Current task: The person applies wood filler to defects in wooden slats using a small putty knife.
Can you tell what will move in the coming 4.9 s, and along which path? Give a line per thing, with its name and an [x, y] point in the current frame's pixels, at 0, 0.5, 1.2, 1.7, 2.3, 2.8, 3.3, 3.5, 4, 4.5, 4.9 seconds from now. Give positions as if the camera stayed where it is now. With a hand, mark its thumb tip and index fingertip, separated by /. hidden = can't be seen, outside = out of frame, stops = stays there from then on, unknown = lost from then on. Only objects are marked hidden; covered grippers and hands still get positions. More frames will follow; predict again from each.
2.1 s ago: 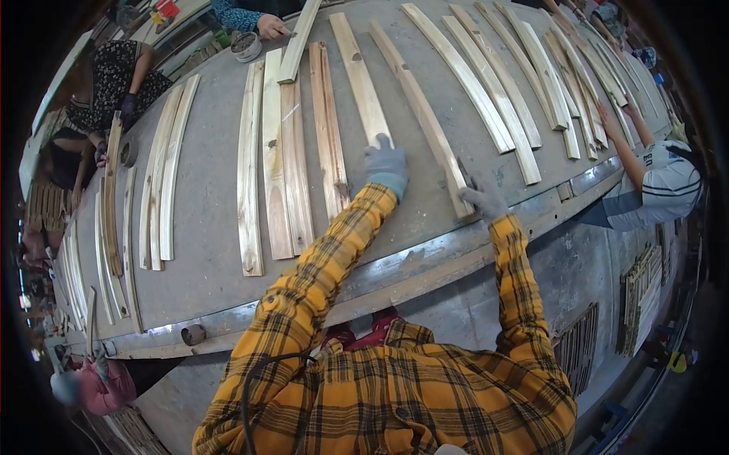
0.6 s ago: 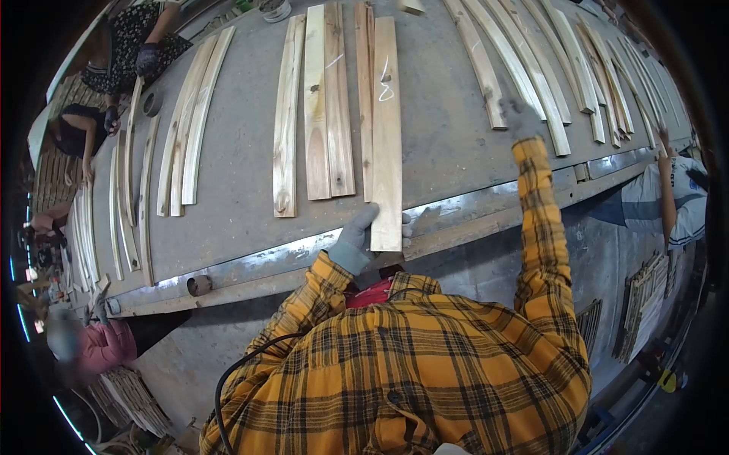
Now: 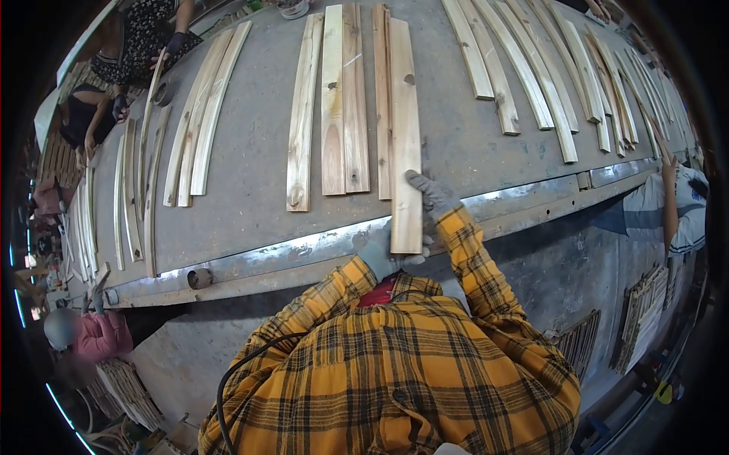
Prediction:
small putty knife: [425, 157] [441, 157] [424, 113] [435, 146] [440, 129] [360, 204] [376, 134] [357, 103] [338, 89] [322, 145] [174, 143]
pale wooden slat with a dark knot: [406, 134] [430, 138] [389, 164] [395, 158] [463, 67] stops
reddish wooden slat: [383, 100] [383, 100] [383, 100] [383, 100] [383, 100] [369, 124] [319, 174] [287, 187] [222, 197] [191, 179] [146, 169]
brown wooden slat with chalk line: [354, 98] [354, 98] [354, 98] [354, 98] [354, 98] [325, 102] [325, 102] [325, 102] [326, 100] [292, 134] [163, 161]
cream and pink wooden slat with a knot: [333, 98] [333, 98] [333, 98] [333, 98] [333, 98] [304, 99] stops
left hand: [400, 219]/[420, 228] [411, 209]/[421, 216] [358, 237]/[365, 242] [372, 231]/[379, 240] [372, 194]/[372, 179] [337, 202]/[338, 199] [293, 285]/[283, 254] [273, 304]/[262, 276] [244, 310]/[225, 284] [217, 262]/[211, 246] [154, 224]/[153, 215]
right hand: [409, 171]/[409, 172] [430, 171]/[432, 166] [446, 127]/[433, 116] [423, 154]/[432, 140] [422, 129]/[435, 120] [358, 218]/[383, 177] [362, 141]/[370, 147] [349, 116]/[362, 118] [324, 114]/[347, 107] [298, 165]/[311, 141] [170, 162]/[178, 162]

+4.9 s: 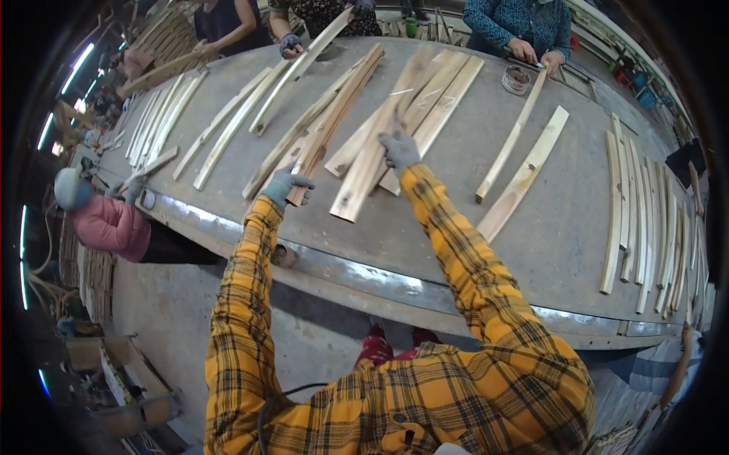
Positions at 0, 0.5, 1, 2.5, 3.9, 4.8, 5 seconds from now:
small putty knife: [398, 121] [331, 119] [436, 110] [498, 265] [418, 241] [421, 252] [414, 236]
reddish wooden slat: [336, 117] [314, 130] [328, 133] stops
brown wooden slat with chalk line: [384, 131] [339, 121] [340, 134] stops
cream and pink wooden slat with a knot: [527, 174] [527, 174] [527, 174] [523, 222] [395, 259] [386, 245] [390, 240]
light wooden slat with knots: [362, 139] [362, 139] [371, 103] [354, 138] stops
tan wooden slat with chalk marks: [424, 105] [424, 105] [413, 123] [373, 136] stops
pale wooden slat with chalk marks: [440, 116] [440, 116] [430, 128] [394, 128] stops
left hand: [310, 181]/[306, 169] [281, 158]/[276, 159] [365, 166]/[358, 149] [500, 249]/[504, 260] [372, 324]/[379, 309] [355, 318]/[364, 313] [358, 316]/[367, 301]
right hand: [380, 135]/[385, 141] [333, 129]/[351, 117] [426, 111]/[449, 125] [499, 275]/[528, 261] [435, 252]/[426, 242] [426, 258]/[420, 247] [428, 246]/[421, 231]

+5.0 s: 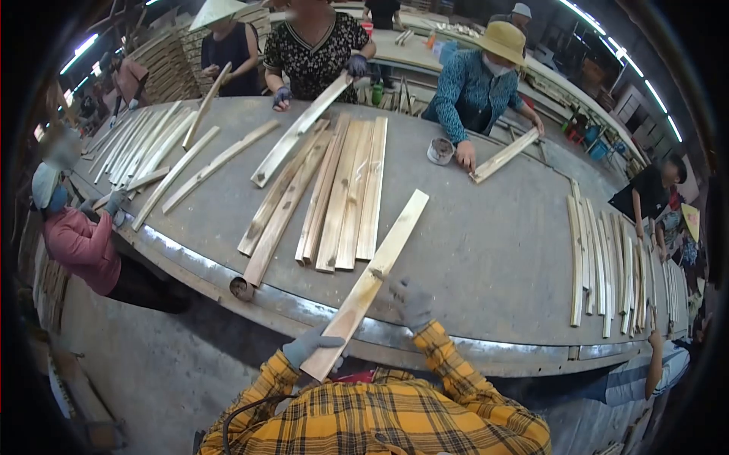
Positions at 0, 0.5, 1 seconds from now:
small putty knife: [387, 282] [414, 279] [387, 275]
left hand: [344, 340]/[348, 332] [331, 342]/[318, 309] [329, 346]/[319, 311]
right hand: [398, 290]/[392, 278] [417, 290]/[418, 281] [398, 289]/[392, 276]

